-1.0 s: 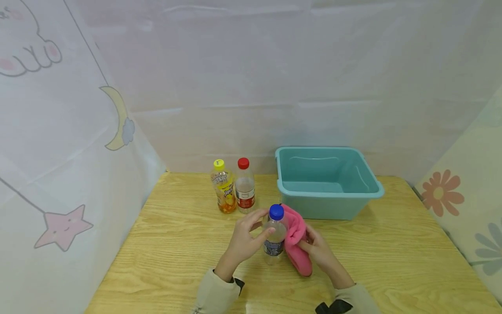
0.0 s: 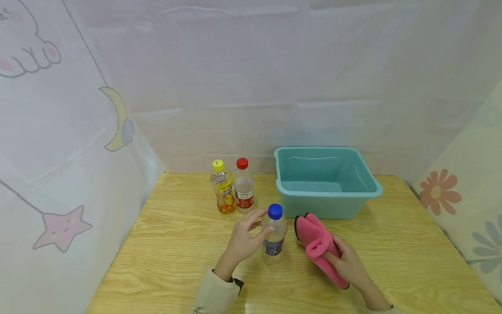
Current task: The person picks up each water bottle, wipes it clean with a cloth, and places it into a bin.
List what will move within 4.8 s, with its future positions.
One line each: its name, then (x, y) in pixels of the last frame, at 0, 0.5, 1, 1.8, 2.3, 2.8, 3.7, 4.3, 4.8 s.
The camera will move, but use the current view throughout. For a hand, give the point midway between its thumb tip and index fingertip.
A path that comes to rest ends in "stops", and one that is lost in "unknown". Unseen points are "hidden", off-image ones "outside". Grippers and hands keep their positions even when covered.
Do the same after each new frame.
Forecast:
pink cloth with black trim: (319, 248) (339, 249) (332, 261) (330, 271) (336, 271) stops
right hand: (327, 242) (347, 247) (336, 257) (326, 261) (344, 235) (364, 215) (382, 193) (381, 191) (379, 190)

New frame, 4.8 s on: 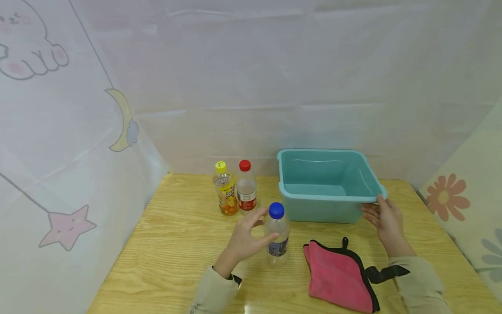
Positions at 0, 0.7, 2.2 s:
clear bottle with blue cap: (277, 236) (295, 205) (334, 147)
left hand: (281, 224) (297, 193) (345, 131)

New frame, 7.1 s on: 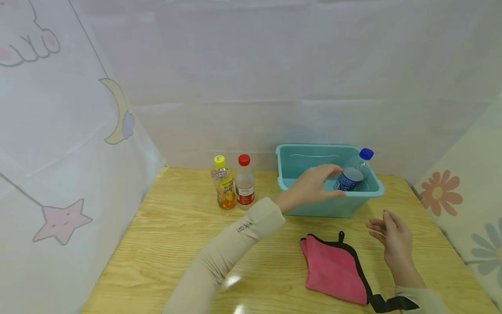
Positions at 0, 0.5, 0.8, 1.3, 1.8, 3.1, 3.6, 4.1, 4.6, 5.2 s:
pink cloth with black trim: (334, 270) (334, 270) (334, 270) (334, 270) (334, 270) (331, 267) (329, 266) (328, 264) (329, 261) (334, 257)

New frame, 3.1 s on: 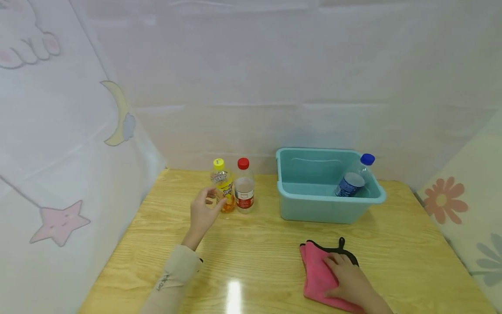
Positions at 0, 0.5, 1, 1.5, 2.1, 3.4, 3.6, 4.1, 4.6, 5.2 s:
pink cloth with black trim: (329, 275) (328, 274) (326, 271) (328, 268) (333, 264) (334, 239) (335, 236) (331, 233) (321, 233) (310, 235)
bottle with yellow cap and label: (224, 187) (224, 187) (223, 186) (218, 188) (215, 194) (242, 212) (248, 215) (267, 227) (279, 235) (282, 239)
left hand: (226, 195) (220, 180) (224, 175) (221, 177) (218, 184) (244, 203) (249, 204) (269, 217) (284, 225) (290, 230)
right hand: (328, 279) (326, 278) (327, 271) (330, 265) (337, 258) (343, 241) (343, 241) (340, 236) (333, 233) (318, 233)

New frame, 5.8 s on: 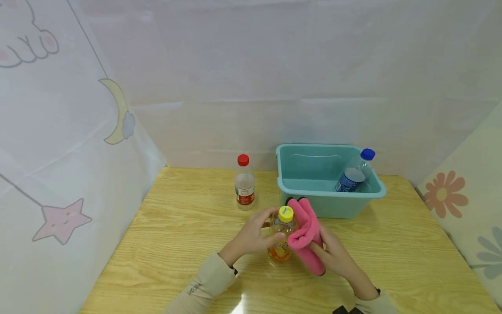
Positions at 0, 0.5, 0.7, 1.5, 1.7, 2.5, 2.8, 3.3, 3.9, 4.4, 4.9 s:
pink cloth with black trim: (305, 234) (304, 241) (305, 246) (302, 262) (302, 262) (304, 260) (309, 254) (313, 243) (309, 237) (304, 238) (301, 239)
right hand: (309, 234) (307, 238) (305, 240) (300, 245) (299, 246) (303, 245) (312, 242) (319, 232) (315, 227) (307, 228) (305, 229)

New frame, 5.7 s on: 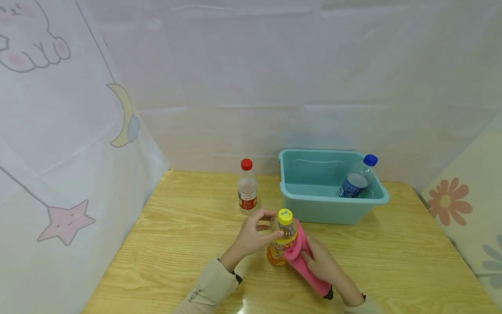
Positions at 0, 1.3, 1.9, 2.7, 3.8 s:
pink cloth with black trim: (302, 257) (301, 268) (301, 269) (313, 253) (306, 242)
right hand: (303, 240) (299, 251) (298, 251) (317, 240) (309, 233)

